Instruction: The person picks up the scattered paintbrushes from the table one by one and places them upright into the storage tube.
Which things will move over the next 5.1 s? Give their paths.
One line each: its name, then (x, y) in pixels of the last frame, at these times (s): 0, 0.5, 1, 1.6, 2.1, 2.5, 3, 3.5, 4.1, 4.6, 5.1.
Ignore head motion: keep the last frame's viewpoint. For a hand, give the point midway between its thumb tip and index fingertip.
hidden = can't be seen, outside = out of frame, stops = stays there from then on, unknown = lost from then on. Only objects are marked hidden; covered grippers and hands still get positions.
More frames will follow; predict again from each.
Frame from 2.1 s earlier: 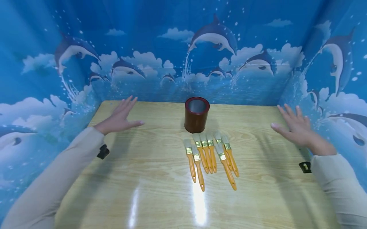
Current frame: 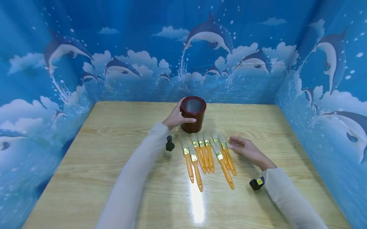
orange-handled paintbrush: (228, 154) (228, 154) (229, 155) (234, 151) (236, 134) (229, 114) (220, 94) (205, 95) (198, 105) (195, 108) (195, 108)
right hand: (230, 141) (225, 143) (224, 146) (230, 145) (234, 125) (229, 107) (220, 89) (205, 92) (197, 102) (203, 102) (218, 118)

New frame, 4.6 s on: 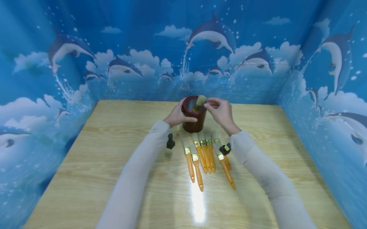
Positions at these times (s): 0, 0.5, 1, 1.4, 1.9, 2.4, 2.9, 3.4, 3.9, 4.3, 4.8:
orange-handled paintbrush: (224, 152) (224, 152) (224, 152) (224, 152) (223, 151) (223, 150) (226, 149) (232, 139) (230, 122) (224, 103) (214, 90)
right hand: (205, 102) (220, 118) (223, 134) (221, 137) (217, 140) (217, 142) (220, 141) (227, 130) (228, 111) (224, 93) (215, 81)

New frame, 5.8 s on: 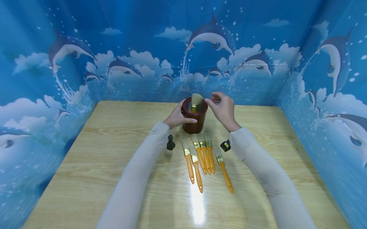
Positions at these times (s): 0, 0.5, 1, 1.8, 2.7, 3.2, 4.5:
orange-handled paintbrush: (224, 169) (224, 169) (224, 169) (222, 169) (228, 167) (235, 155) (226, 108)
right hand: (207, 96) (217, 116) (221, 136) (219, 158) (223, 157) (230, 144) (225, 103)

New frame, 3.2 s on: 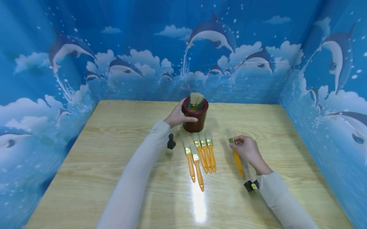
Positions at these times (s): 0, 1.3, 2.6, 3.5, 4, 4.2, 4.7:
orange-handled paintbrush: (236, 153) (227, 106) (206, 96) (201, 105) stops
right hand: (231, 143) (226, 101) (205, 94) (214, 118) (215, 132) (214, 137) (211, 141)

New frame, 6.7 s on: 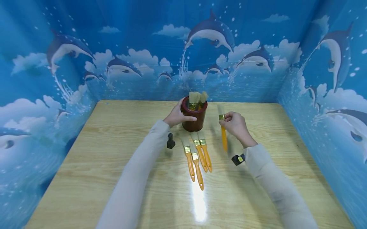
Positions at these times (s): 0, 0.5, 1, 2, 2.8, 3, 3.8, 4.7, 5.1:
orange-handled paintbrush: (222, 128) (220, 110) (213, 94) (204, 100) (201, 107) stops
right hand: (221, 120) (219, 103) (214, 88) (204, 93) (211, 111) (210, 117) (204, 138) (203, 143) (205, 145)

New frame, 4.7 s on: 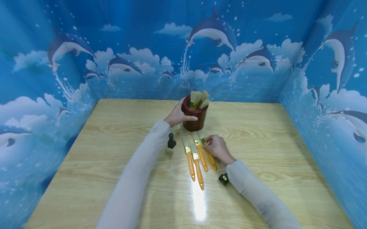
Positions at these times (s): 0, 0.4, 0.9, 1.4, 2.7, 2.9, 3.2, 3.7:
orange-handled paintbrush: (208, 151) (210, 151) (215, 148) (215, 134) (209, 91) (207, 90) (204, 93) (197, 105)
right hand: (204, 143) (205, 145) (211, 141) (215, 131) (209, 89) (206, 87) (203, 88) (203, 90)

